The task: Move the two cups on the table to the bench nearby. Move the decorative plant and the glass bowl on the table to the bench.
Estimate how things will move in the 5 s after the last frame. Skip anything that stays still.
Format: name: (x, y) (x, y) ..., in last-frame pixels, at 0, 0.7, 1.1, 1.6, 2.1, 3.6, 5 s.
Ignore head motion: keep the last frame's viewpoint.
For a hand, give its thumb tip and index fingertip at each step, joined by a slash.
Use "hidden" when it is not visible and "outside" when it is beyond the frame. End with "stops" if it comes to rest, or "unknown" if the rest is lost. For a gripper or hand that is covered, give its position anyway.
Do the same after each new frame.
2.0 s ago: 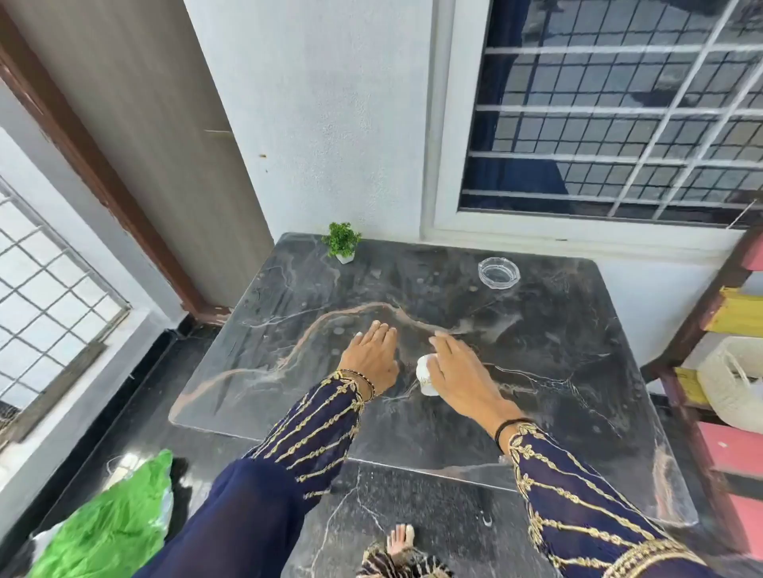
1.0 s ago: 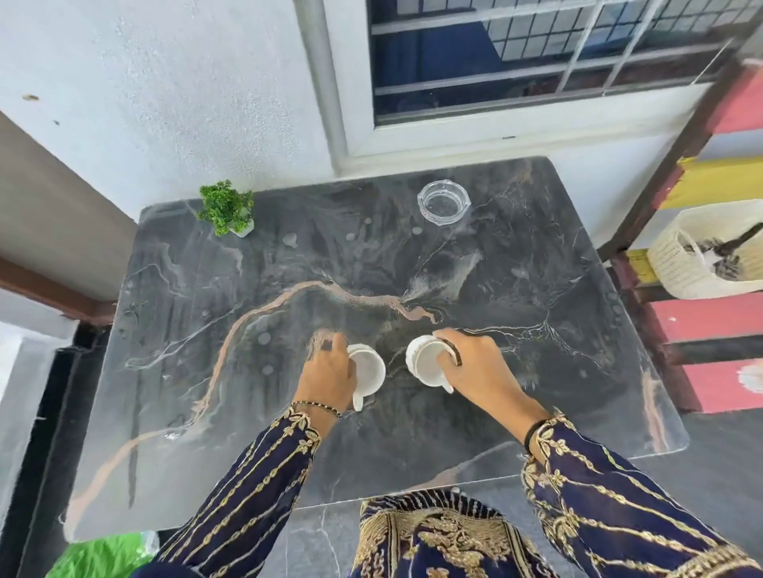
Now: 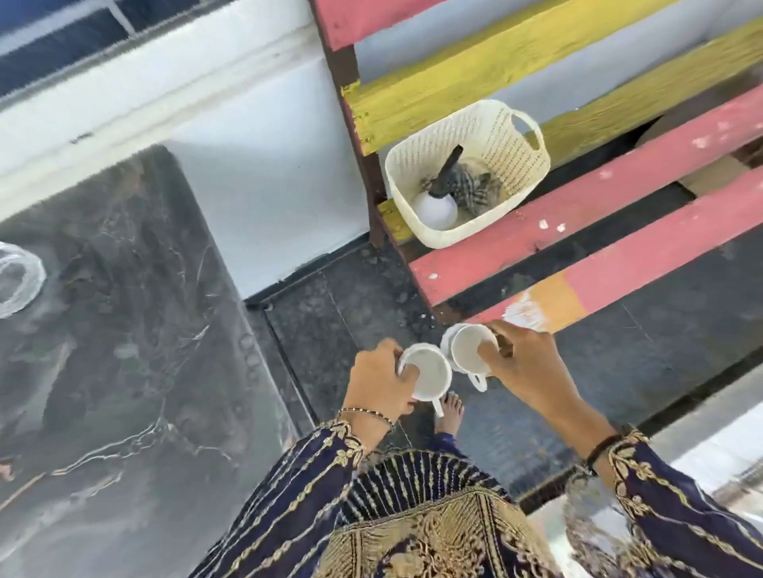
white cup: (424, 373) (480, 345) stops
white cup: (470, 349) (511, 330) stops
small green potted plant: outside outside outside outside outside outside (257, 316)
clear glass bowl: (14, 279) (14, 279) (14, 279) (14, 279) (14, 279) (14, 279) (365, 289)
left hand: (410, 368)/(403, 361) (473, 341)/(457, 334) (471, 332)/(448, 326) (327, 319)/(321, 314) outside outside (273, 327)/(264, 305)
right hand: (481, 345)/(479, 338) (522, 327)/(520, 318) (527, 313)/(529, 306) (330, 311)/(331, 309) outside outside/(25, 264) (392, 292)/(396, 288)

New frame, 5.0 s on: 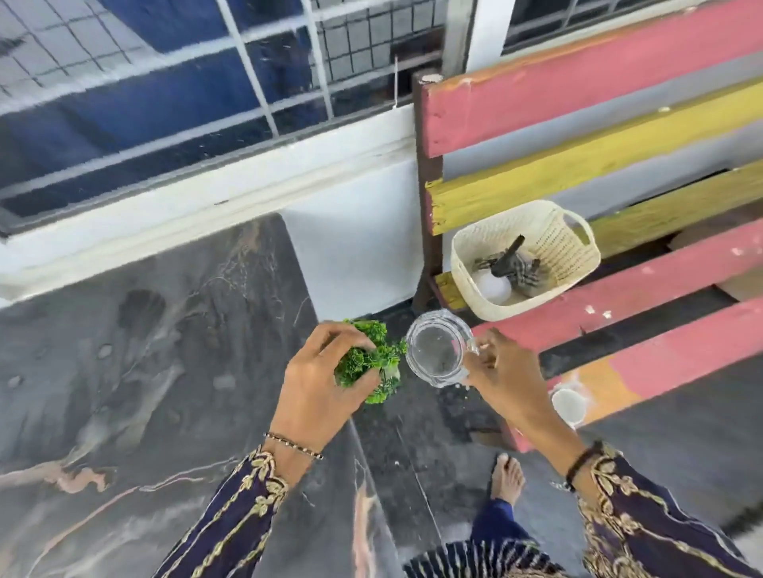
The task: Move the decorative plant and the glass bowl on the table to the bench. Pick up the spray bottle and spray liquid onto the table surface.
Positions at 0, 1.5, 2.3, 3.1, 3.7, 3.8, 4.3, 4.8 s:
small green potted plant: (370, 360) (636, 287) (615, 291) stops
clear glass bowl: (440, 348) (659, 356) (657, 346) stops
white spray bottle with black nozzle: (494, 279) (494, 279) (494, 279) (526, 246) (592, 219) (598, 214) (589, 255) (315, 552)
checkered cloth: (522, 272) (522, 272) (522, 272) (522, 272) (516, 267) (521, 260) (492, 250) outside
left hand: (375, 372)/(373, 351) (631, 299)/(631, 286) (567, 281)/(572, 266) (492, 267)/(498, 263) (497, 266)/(489, 257) (510, 256)/(497, 261) (458, 231)/(476, 227) outside/(26, 570)
right hand: (465, 353)/(468, 350) (685, 364)/(701, 369) (562, 293)/(559, 290) (522, 218)/(527, 229) (582, 168)/(584, 176) (589, 165)/(590, 175) (563, 183)/(564, 191) (173, 469)/(226, 513)

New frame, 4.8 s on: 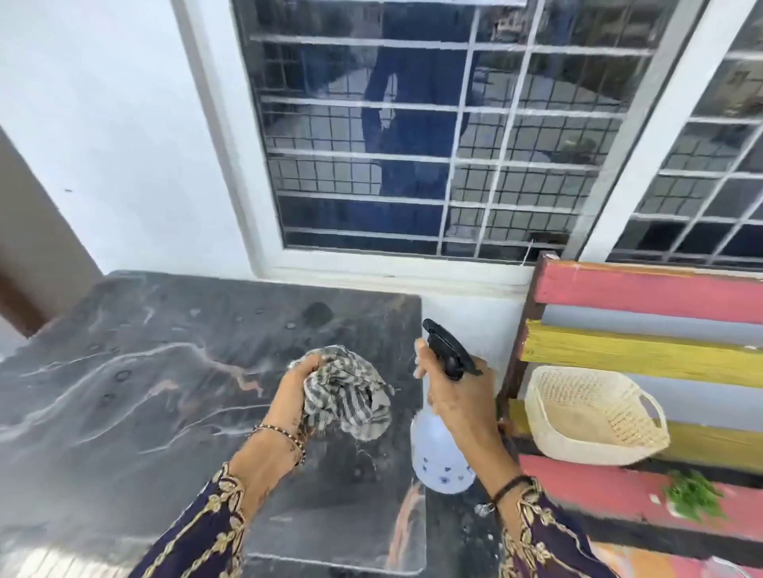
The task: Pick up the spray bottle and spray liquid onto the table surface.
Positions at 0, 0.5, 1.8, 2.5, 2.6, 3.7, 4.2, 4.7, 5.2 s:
white spray bottle with black nozzle: (444, 423) (242, 424) (112, 378) (111, 467) (130, 466) (233, 319) (286, 353) (234, 455) outside
checkered cloth: (345, 391) (167, 404) outside outside outside (126, 335) (138, 341) (43, 410) (5, 446)
left hand: (327, 354)/(345, 353) (111, 375)/(132, 373) outside outside outside (92, 298)/(108, 310) (97, 304)/(114, 318) outside/(8, 382) outside
right hand: (419, 342)/(420, 377) (196, 348)/(201, 379) (48, 334)/(78, 358) (46, 413)/(76, 438) (73, 407)/(101, 432) (215, 264)/(222, 290) (274, 291)/(280, 321) (201, 370)/(227, 402) (135, 480)/(170, 516)

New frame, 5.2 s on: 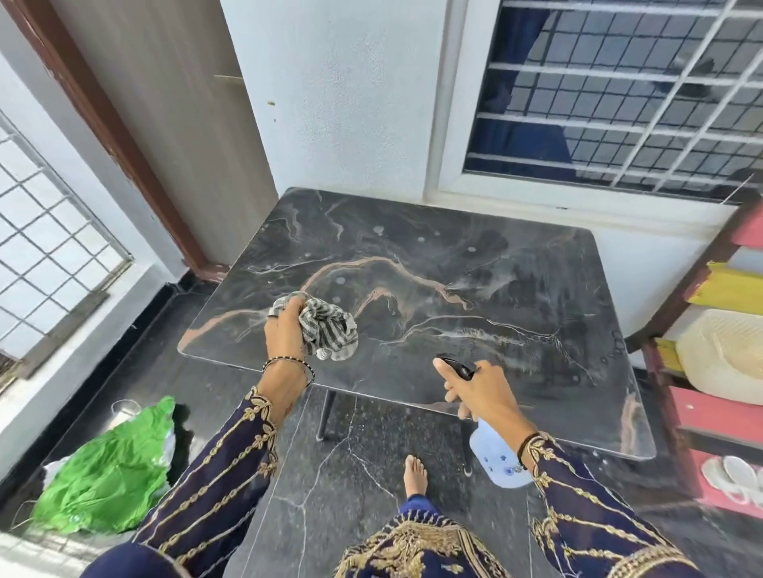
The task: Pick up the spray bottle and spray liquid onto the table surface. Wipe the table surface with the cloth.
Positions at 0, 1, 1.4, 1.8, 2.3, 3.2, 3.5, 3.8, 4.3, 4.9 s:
white spray bottle with black nozzle: (494, 439) (638, 435) (629, 313) (645, 296) (748, 312) (727, 347) (735, 345) stops
checkered cloth: (324, 325) (499, 297) (532, 264) (585, 250) (705, 293) (684, 311) (700, 312) (706, 299) (617, 248) (454, 196)
left hand: (308, 296)/(308, 298) (500, 263)/(476, 274) (530, 229)/(502, 250) (581, 225)/(571, 238) (705, 269)/(693, 283) (689, 296)/(676, 306) (703, 297)/(696, 305) (719, 280)/(694, 295) (601, 208)/(595, 217) (434, 114)/(430, 138)
right hand: (436, 360)/(455, 391) (593, 344)/(603, 376) (610, 230)/(607, 275) (639, 220)/(628, 258) outside (724, 325)/outside (744, 340)/outside (738, 315)/(744, 309) (628, 237)/(628, 233) (500, 123)/(502, 150)

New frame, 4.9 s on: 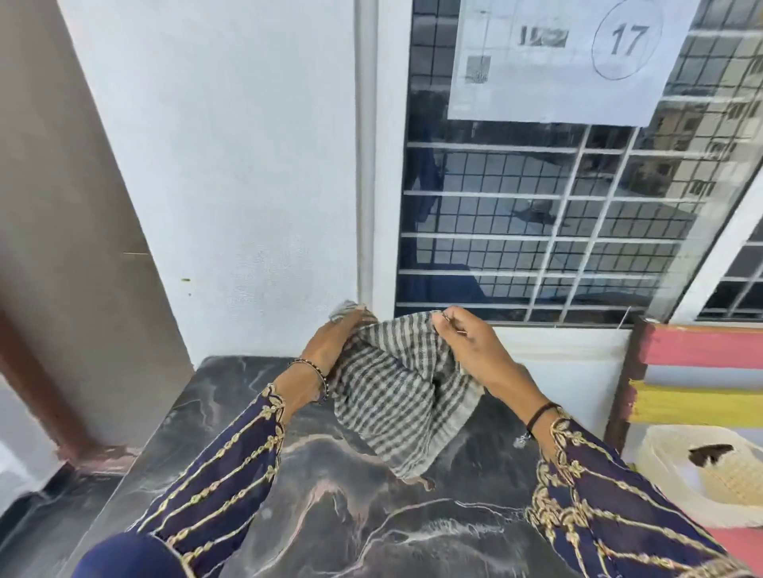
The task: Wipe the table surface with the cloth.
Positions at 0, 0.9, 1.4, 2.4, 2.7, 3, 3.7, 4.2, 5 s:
checkered cloth: (399, 387) (296, 419) (289, 413) (267, 372) (254, 378) (258, 403) (267, 395) (287, 497) (262, 490)
left hand: (366, 307)/(364, 323) (296, 323)/(269, 332) (253, 383)/(224, 365) (230, 326)/(225, 337) (218, 314)/(236, 325) (226, 371)/(237, 351) (234, 394)/(216, 389) (243, 503)/(236, 486) (135, 573)/(143, 565)
right hand: (433, 313)/(439, 335) (282, 405)/(312, 381) (284, 344)/(309, 344) (276, 305)/(274, 305) (239, 345)/(236, 325) (253, 338)/(237, 342) (303, 374)/(294, 375) (313, 464)/(305, 463) (235, 530)/(228, 481)

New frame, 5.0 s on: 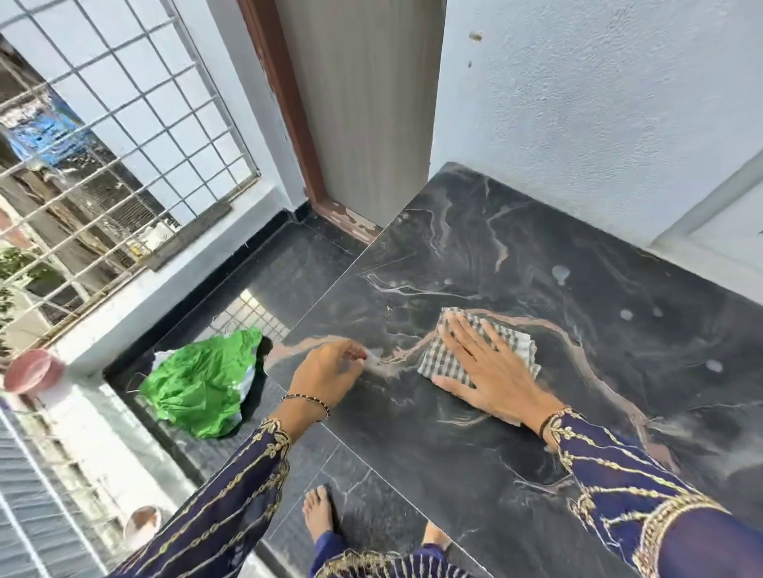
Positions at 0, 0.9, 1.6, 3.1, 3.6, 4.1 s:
checkered cloth: (477, 355) (353, 375) (377, 305) (502, 208) (457, 267) (379, 399)
left hand: (358, 362)/(363, 357) (264, 346)/(272, 344) (307, 324)/(311, 325) (407, 282)/(403, 244) (411, 284)/(407, 253) (352, 356)/(366, 329)
right hand: (441, 376)/(445, 324) (317, 397)/(309, 363) (340, 320)/(339, 292) (471, 199)/(480, 176) (412, 267)/(416, 243) (328, 414)/(332, 386)

